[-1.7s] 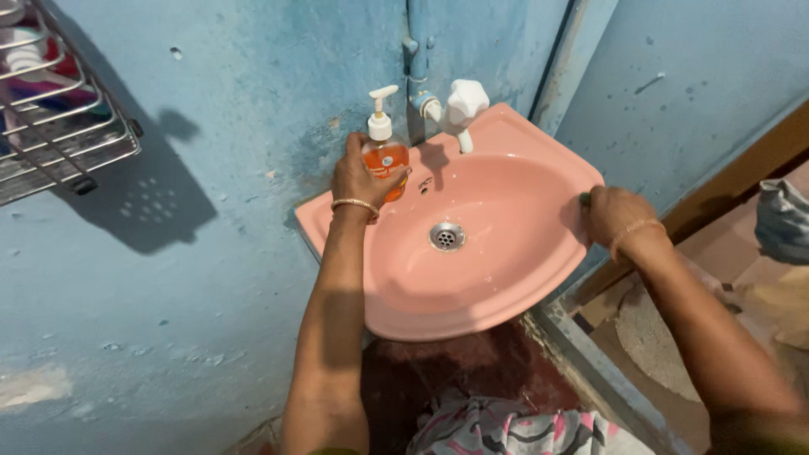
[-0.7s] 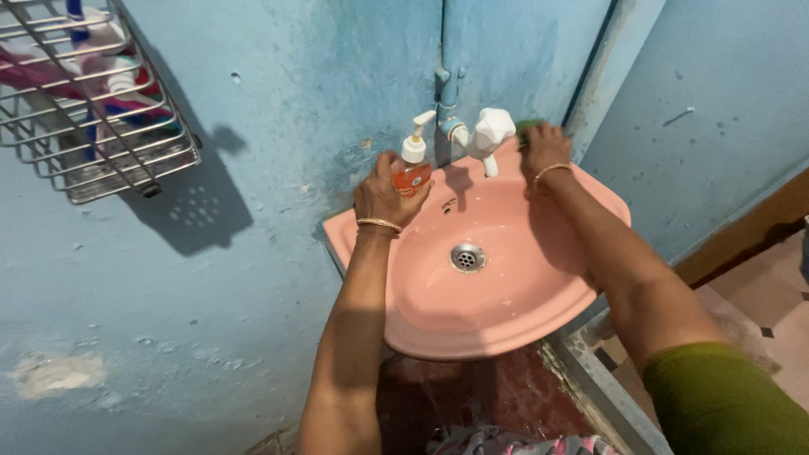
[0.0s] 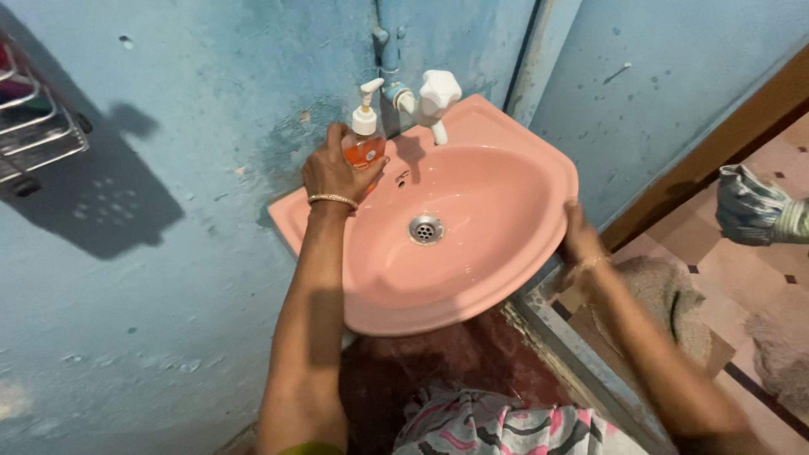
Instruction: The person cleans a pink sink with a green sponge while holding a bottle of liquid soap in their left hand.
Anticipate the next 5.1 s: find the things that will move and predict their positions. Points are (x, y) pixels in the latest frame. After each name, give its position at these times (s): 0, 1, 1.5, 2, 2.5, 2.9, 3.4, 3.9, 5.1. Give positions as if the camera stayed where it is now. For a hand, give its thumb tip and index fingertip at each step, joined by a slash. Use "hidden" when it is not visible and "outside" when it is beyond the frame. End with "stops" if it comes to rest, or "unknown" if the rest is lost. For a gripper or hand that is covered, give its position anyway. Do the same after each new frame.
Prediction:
orange liquid soap pump bottle: (364, 149) (361, 156) (351, 161) (352, 156) (353, 160) (354, 156) (355, 153) (352, 156) (348, 157)
green sponge: hidden (479, 283) (478, 280) (393, 296) (431, 246) (464, 187) (383, 234) (406, 183) hidden
left hand: (386, 162)/(347, 133) (384, 163)/(344, 139) (376, 161)/(332, 143) (377, 158)/(333, 135) (375, 160)/(331, 137) (380, 158)/(336, 133) (379, 157)/(335, 134) stops
right hand: (572, 199)/(569, 210) (481, 292)/(485, 281) (488, 286)/(484, 280) (422, 320)/(405, 299) (444, 248)/(439, 214) (436, 242)/(435, 203) (402, 274)/(382, 237) (429, 223)/(407, 190) (462, 189)/(465, 181)

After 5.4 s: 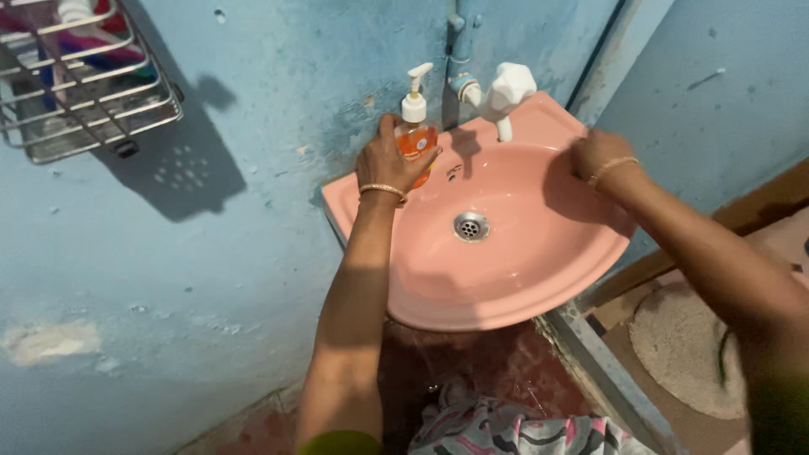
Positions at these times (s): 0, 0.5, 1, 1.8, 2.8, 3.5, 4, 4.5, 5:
green sponge: hidden (402, 207) (459, 299) (432, 278) (439, 293) (436, 225) (436, 233) (434, 245) (429, 257)
left hand: (439, 154)/(400, 125) (434, 134)/(387, 108) (449, 148)/(411, 120) (447, 155)/(412, 126) (447, 151)/(409, 125) stops
right hand: (585, 176)/(577, 170) (408, 206)/(390, 185) (486, 306)/(465, 314) (435, 277)/(426, 275) (439, 290)/(429, 282) (436, 232)/(442, 220) (443, 247)/(442, 233) (439, 247)/(448, 245) (433, 253)/(439, 240)

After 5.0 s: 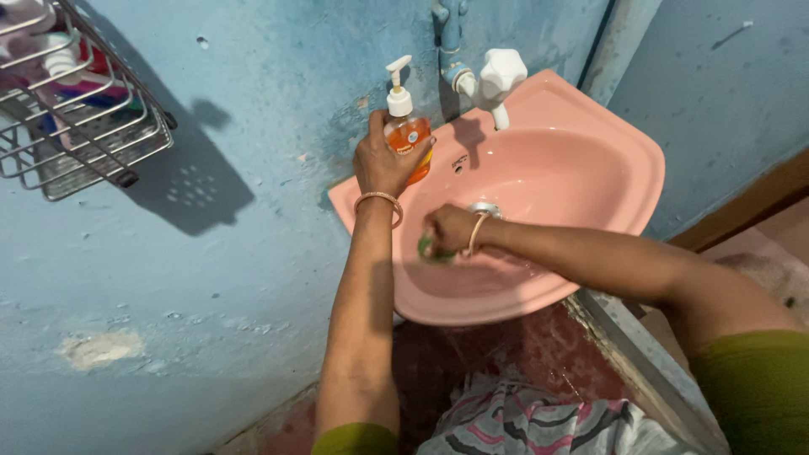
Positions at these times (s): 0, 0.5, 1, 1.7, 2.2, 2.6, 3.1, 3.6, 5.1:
green sponge: (431, 248) (432, 272) (461, 276) (589, 172) (576, 165) (581, 166) (427, 217) (417, 219) (476, 220)
right hand: (435, 244)/(441, 230) (439, 267)/(431, 250) (465, 273)/(445, 264) (544, 204)/(537, 197) (543, 207)/(534, 195) (536, 201)/(528, 189) (438, 228)/(433, 223) (427, 213)/(428, 216) (476, 213)/(470, 208)

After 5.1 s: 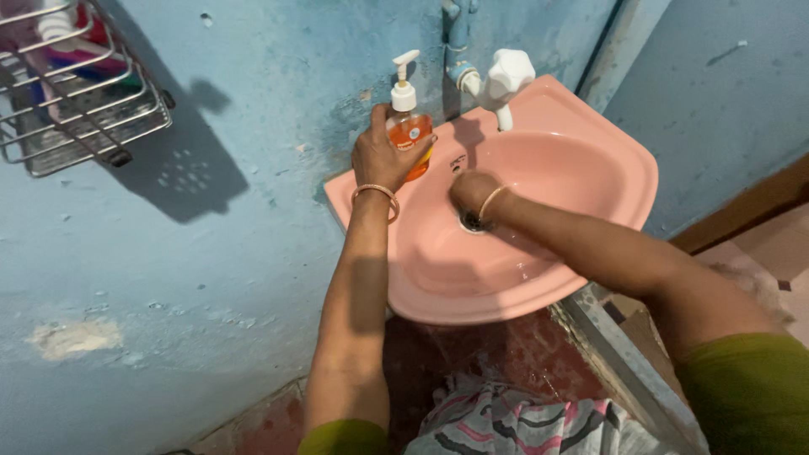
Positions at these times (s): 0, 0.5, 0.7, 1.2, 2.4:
green sponge: (471, 220) (435, 258) (503, 216) (464, 201) (451, 277)
right hand: (472, 212)/(466, 208) (455, 255)/(444, 251) (514, 225)/(511, 221) (469, 204)/(468, 203) (464, 271)/(446, 266)

